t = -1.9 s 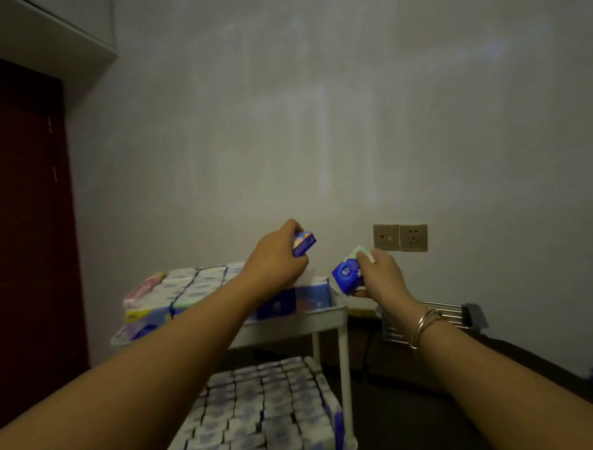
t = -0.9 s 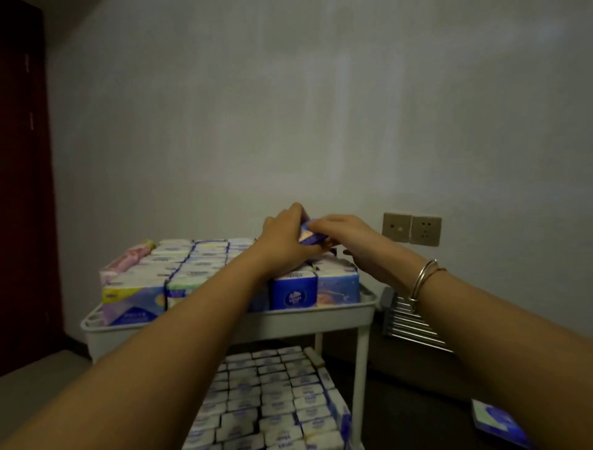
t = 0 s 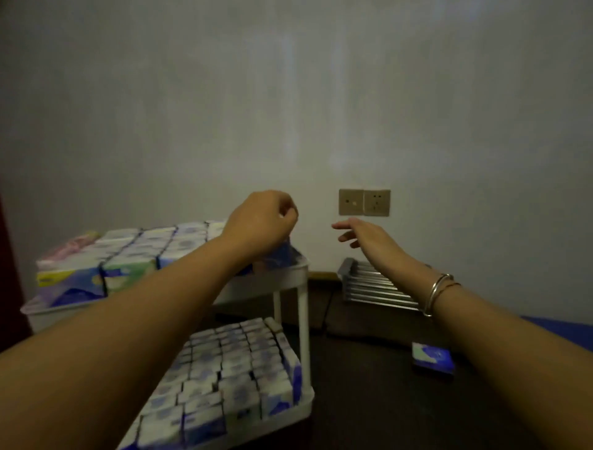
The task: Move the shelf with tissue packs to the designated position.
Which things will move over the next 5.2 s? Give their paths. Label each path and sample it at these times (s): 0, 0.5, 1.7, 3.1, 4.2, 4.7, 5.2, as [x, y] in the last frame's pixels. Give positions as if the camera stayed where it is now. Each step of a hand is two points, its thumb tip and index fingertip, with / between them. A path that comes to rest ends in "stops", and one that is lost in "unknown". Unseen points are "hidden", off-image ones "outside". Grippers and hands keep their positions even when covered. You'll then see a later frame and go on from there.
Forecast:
blue and green tissue pack: [433, 358] [444, 360] [366, 255] [282, 240] [489, 256] stops
light blue cartoon tissue pack: hidden [484, 351] [390, 241] [292, 210] [396, 298] [533, 335] [331, 374]
left hand: [294, 208]/[298, 213] [433, 366]/[432, 340] [383, 272]/[362, 236] [273, 248]/[272, 238] [312, 309]/[345, 265] [398, 358]/[437, 308] [259, 438]/[271, 420]
right hand: [349, 215]/[329, 223] [493, 369]/[490, 344] [372, 243]/[373, 238] [280, 229]/[297, 214] [375, 316]/[384, 291] [516, 346]/[541, 320] [330, 381]/[335, 353]

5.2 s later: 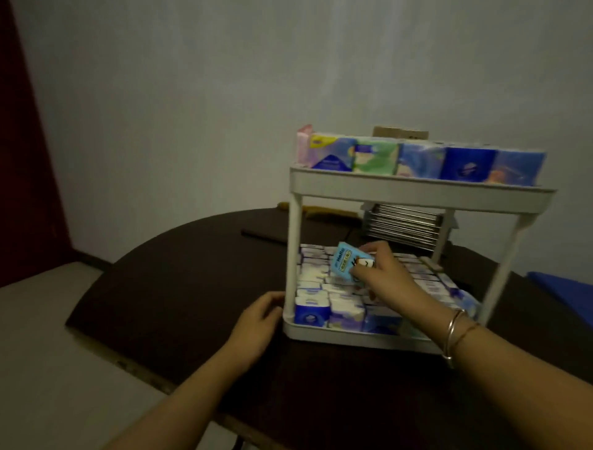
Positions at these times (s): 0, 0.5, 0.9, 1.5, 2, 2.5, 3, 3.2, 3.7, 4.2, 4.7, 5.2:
white two-tier shelf filled with tissue packs: [408, 237] [408, 237] [408, 237] [408, 237] [408, 237] [408, 237] [408, 237] [408, 237] [388, 238] [392, 217] [474, 200] [444, 211]
light blue cartoon tissue pack: [351, 263] [287, 271] [298, 272] [298, 286] [298, 290] [297, 306] hidden hidden hidden hidden hidden hidden
left hand: [282, 305]/[293, 295] [283, 298]/[299, 296] [282, 300]/[295, 288] [282, 293]/[286, 278] [286, 292]/[288, 284] [269, 280]/[289, 293] [272, 252]/[284, 259] [274, 198]/[284, 210] [288, 162]/[310, 171] [324, 151]/[299, 186] [480, 145]/[391, 135] [479, 152]/[385, 128]
right hand: [350, 266]/[357, 248] [284, 250]/[292, 246] [289, 248]/[298, 254] [271, 272]/[286, 265] [287, 263]/[287, 256] [283, 286]/[283, 278] [356, 266]/[338, 272] [419, 246]/[403, 254] [540, 175]/[515, 188] [498, 168]/[466, 178] outside [526, 130]/[505, 142]

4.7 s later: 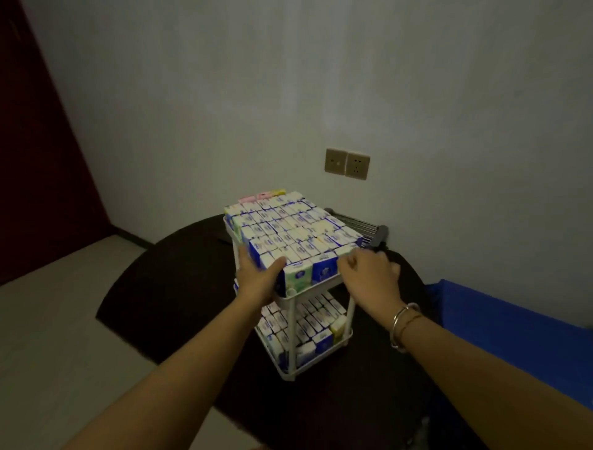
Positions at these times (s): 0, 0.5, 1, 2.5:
white two-tier shelf filled with tissue packs: [295, 278] [296, 273] [283, 277] [577, 326]
left hand: [283, 258]/[245, 240] [293, 254]/[253, 226] [269, 232]/[243, 210] [592, 274]/[554, 242]
right hand: [341, 254]/[344, 270] [335, 234]/[343, 227] [312, 231]/[322, 216] outside

